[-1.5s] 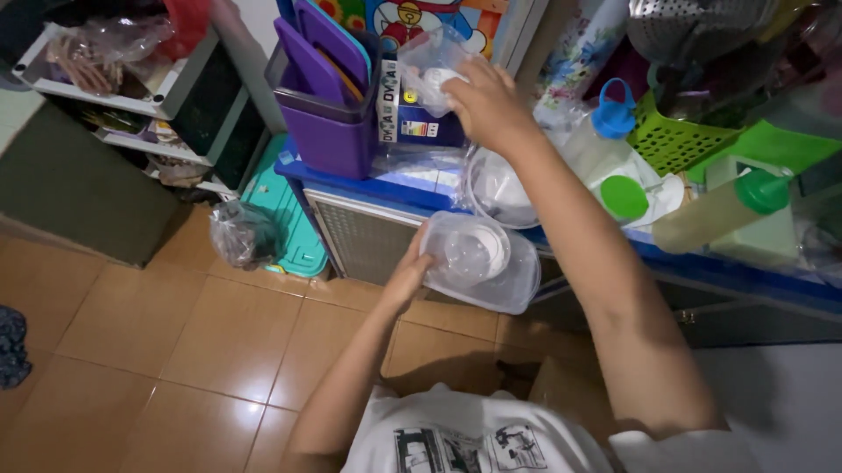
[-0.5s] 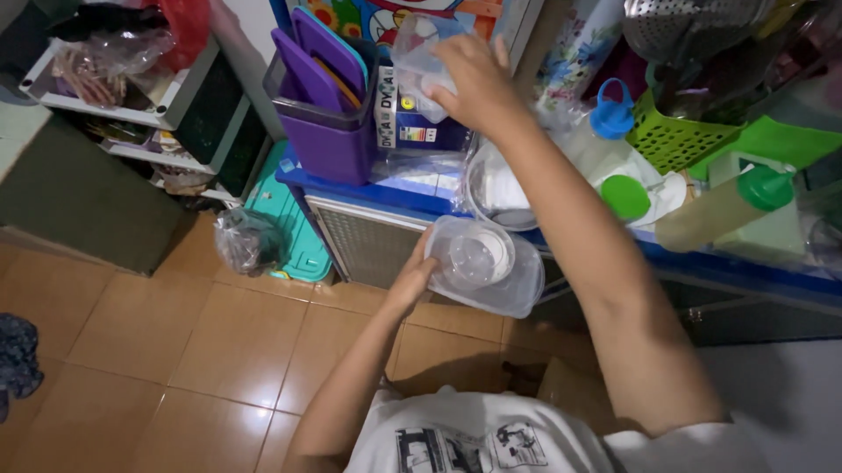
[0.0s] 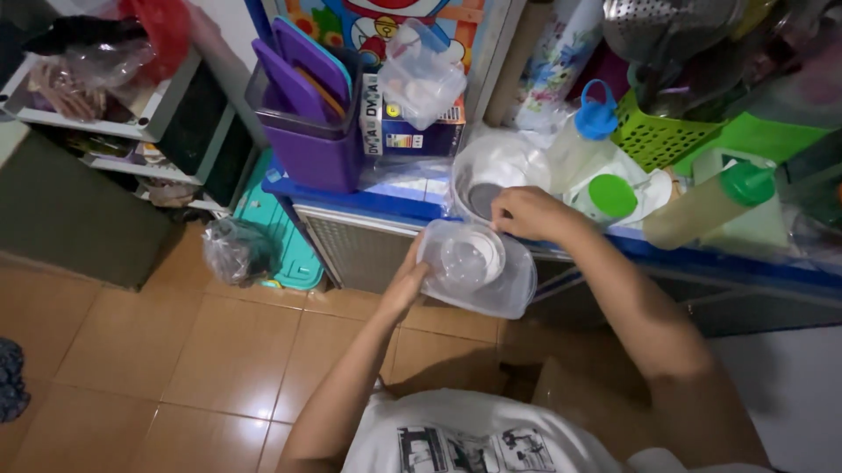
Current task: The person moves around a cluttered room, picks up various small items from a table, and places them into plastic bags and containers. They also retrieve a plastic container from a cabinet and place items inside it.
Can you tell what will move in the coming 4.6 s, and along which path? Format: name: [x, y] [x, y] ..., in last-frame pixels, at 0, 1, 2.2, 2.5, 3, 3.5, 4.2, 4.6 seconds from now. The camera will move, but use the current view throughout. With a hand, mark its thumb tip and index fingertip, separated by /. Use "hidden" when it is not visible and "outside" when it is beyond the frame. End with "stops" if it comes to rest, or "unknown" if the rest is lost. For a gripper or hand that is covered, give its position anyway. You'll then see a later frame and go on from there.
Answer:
clear rectangular tub with cups inside: [476, 268] [476, 266] [468, 265] [459, 228] outside outside [374, 25] [367, 38]
small round gray-lidded container: [485, 198] [476, 186] [487, 54] stops
round clear plastic tub: [499, 180] [499, 180] [491, 177] [556, 190] [611, 230] [592, 197] [587, 230] [579, 249]
left hand: [432, 266]/[427, 228] [430, 259]/[429, 220] [421, 257]/[420, 224] [406, 200]/[410, 170] outside outside outside [346, 65]/[271, 38]
right hand: [493, 228]/[496, 226] [480, 208]/[482, 167] [527, 189]/[540, 164] [589, 206]/[588, 186] [661, 252]/[650, 227] [640, 218]/[633, 193] [628, 244]/[621, 220] [617, 259]/[613, 238]

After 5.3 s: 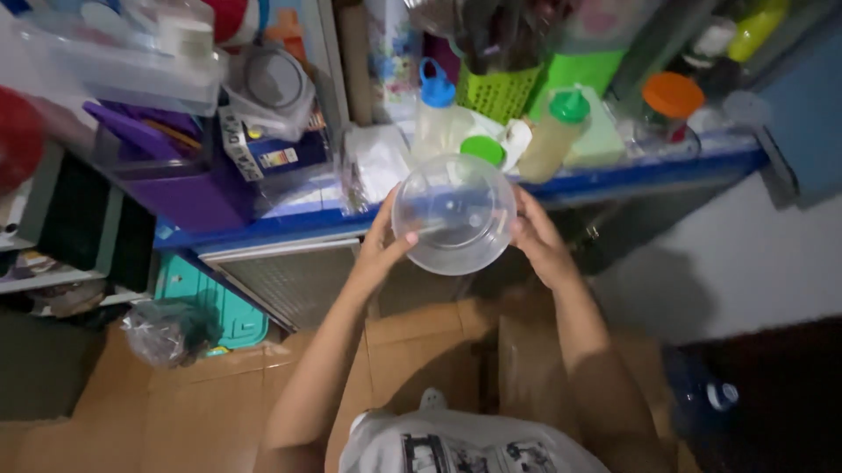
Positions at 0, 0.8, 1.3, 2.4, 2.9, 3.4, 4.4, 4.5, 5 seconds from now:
round clear plastic tub: [454, 214] [447, 283] [382, 262] [383, 231] [395, 217] [396, 214] [396, 228] [394, 231] [402, 230]
white tissue: [482, 127] [482, 127] [482, 127] [501, 90] [384, 224] [388, 202] [371, 205] [371, 210] [390, 226]
left hand: [415, 234]/[394, 187] [407, 274]/[407, 247] [345, 260]/[342, 239] [345, 246]/[329, 228] [372, 246]/[334, 211] [374, 250]/[334, 209] [384, 250]/[351, 210] [383, 250]/[349, 210] [396, 249]/[372, 212]
right hand: [515, 221]/[513, 190] [530, 313]/[537, 292] [524, 272]/[516, 272] [514, 107]/[509, 108] [390, 263]/[380, 256] [400, 214]/[392, 205] [386, 216]/[394, 218] [402, 217]/[401, 214] [374, 257]/[384, 256]

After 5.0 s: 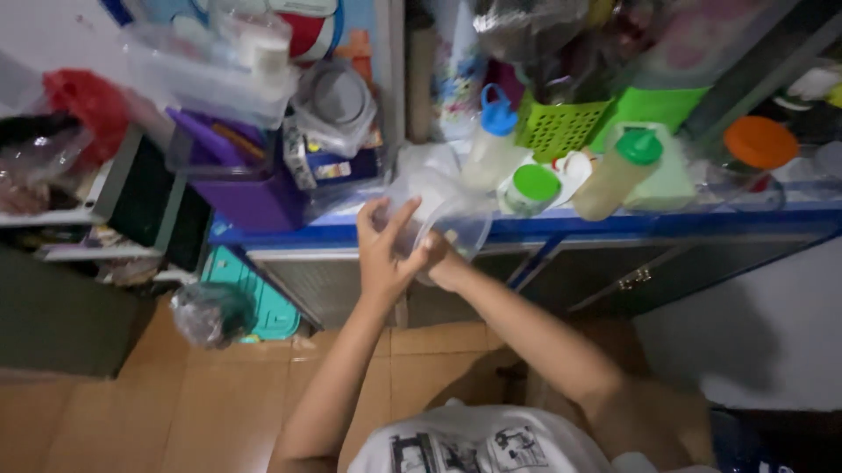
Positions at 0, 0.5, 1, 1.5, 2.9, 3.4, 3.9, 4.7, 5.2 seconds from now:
round clear plastic tub: [441, 223] [440, 210] [459, 221] [386, 248] outside outside outside hidden hidden
white tissue: [432, 217] [433, 187] [451, 208] [462, 183] hidden hidden hidden hidden hidden
left hand: [432, 242]/[414, 201] [437, 244]/[413, 203] [440, 245]/[422, 206] [339, 263]/[320, 230] outside outside outside unknown
right hand: [405, 250]/[415, 251] [454, 185]/[440, 189] [436, 266]/[438, 263] [480, 180]/[483, 157] outside outside outside unknown

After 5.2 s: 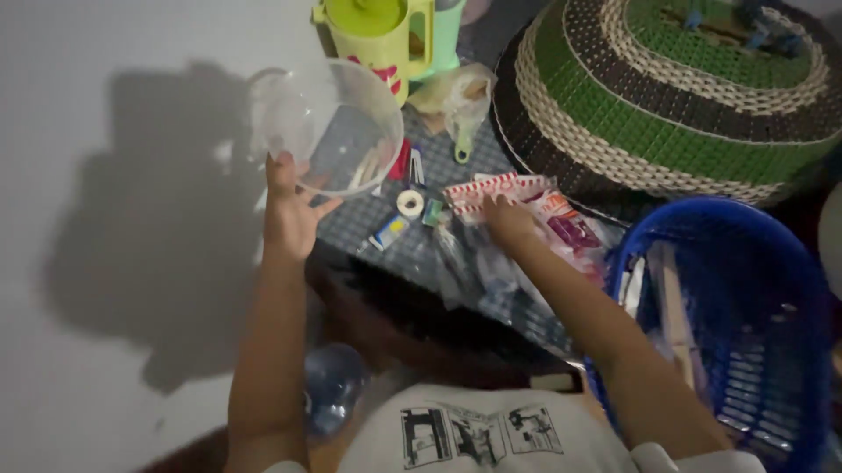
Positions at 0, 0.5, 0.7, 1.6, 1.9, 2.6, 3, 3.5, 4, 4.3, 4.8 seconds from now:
round clear plastic tub: [329, 127] [407, 79] [445, 106] [452, 87] stops
pack of clear red-edged plastic bags: hidden [526, 151] [552, 150] [526, 139] [510, 111] [512, 155] [489, 101] [466, 100] [423, 103] [470, 123] [498, 118]
pack of clear red-edged plastic bags: hidden [603, 119] [637, 121] [622, 154] [584, 165] [525, 156] [498, 103] [498, 111] [553, 116] [543, 122] [513, 123]
left hand: [285, 147]/[276, 144] [362, 82]/[346, 74] [409, 92]/[389, 88] [491, 146]/[494, 136] [475, 121]/[476, 110] [508, 157]/[495, 169] [489, 132]/[486, 128] [464, 120]/[462, 111] [446, 132]/[437, 126] [472, 163]/[449, 81] [488, 142]/[490, 151]
right hand: [494, 215]/[490, 200] [578, 152]/[571, 168] [608, 159]/[607, 168] [622, 168]/[615, 176] [603, 174]/[595, 183] [549, 137]/[542, 141] [526, 161]/[531, 148] [562, 132]/[552, 121] [578, 154]/[580, 135] [568, 153]/[570, 129] [550, 147]/[561, 117]

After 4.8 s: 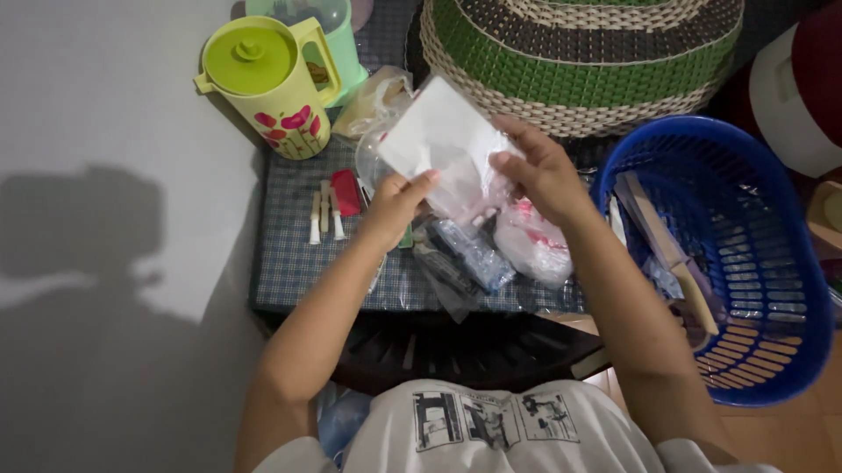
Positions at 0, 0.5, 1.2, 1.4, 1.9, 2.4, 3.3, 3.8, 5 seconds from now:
pack of clear red-edged plastic bags: [437, 145] [417, 123] [435, 126] [442, 140] [441, 148] [419, 124] [360, 109] [336, 110] [328, 116]
pack of clear red-edged plastic bags: [453, 145] [427, 126] [445, 130] [450, 142] [468, 158] [598, 86] [525, 134] [492, 185] [451, 201]
red-striped printed plastic bag: hidden hidden hidden hidden [400, 146] [424, 147] [525, 284] stops
left hand: [435, 172]/[440, 177] [409, 159]/[414, 150] [431, 170]/[432, 170] [416, 160]/[421, 161] [392, 145]/[407, 148] [363, 143]/[384, 146] [390, 157]/[366, 112] [370, 149]/[370, 141] [336, 142]/[357, 148]
right hand: [496, 158]/[497, 124] [480, 174]/[482, 161] [485, 167]/[480, 167] [486, 168]/[483, 170] [512, 164]/[510, 165] [619, 131]/[628, 134] [556, 153]/[560, 154] [529, 186]/[524, 173] [491, 199]/[481, 189]

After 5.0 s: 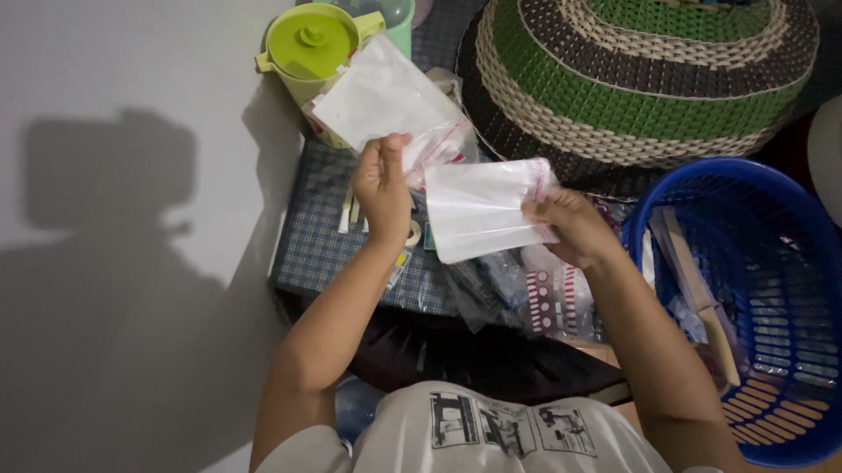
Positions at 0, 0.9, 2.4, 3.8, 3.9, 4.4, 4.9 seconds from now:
pack of clear red-edged plastic bags: [388, 109] [419, 105] [417, 112] [487, 168] [487, 168] [509, 171] [517, 170]
pack of clear red-edged plastic bags: [489, 208] [497, 204] [513, 170] [500, 179] [497, 178] [514, 178] [521, 177]
left hand: [393, 136]/[410, 144] [444, 158]/[451, 156] [467, 173]/[469, 160] [459, 179]/[440, 152] [466, 178]/[442, 143] [484, 193]/[466, 166] [503, 203]/[486, 180]
right hand: [530, 210]/[521, 200] [525, 211]/[524, 202] [535, 193]/[524, 197] [544, 187]/[542, 200] [543, 191]/[540, 204] [576, 179]/[566, 179] [556, 164]/[566, 157]

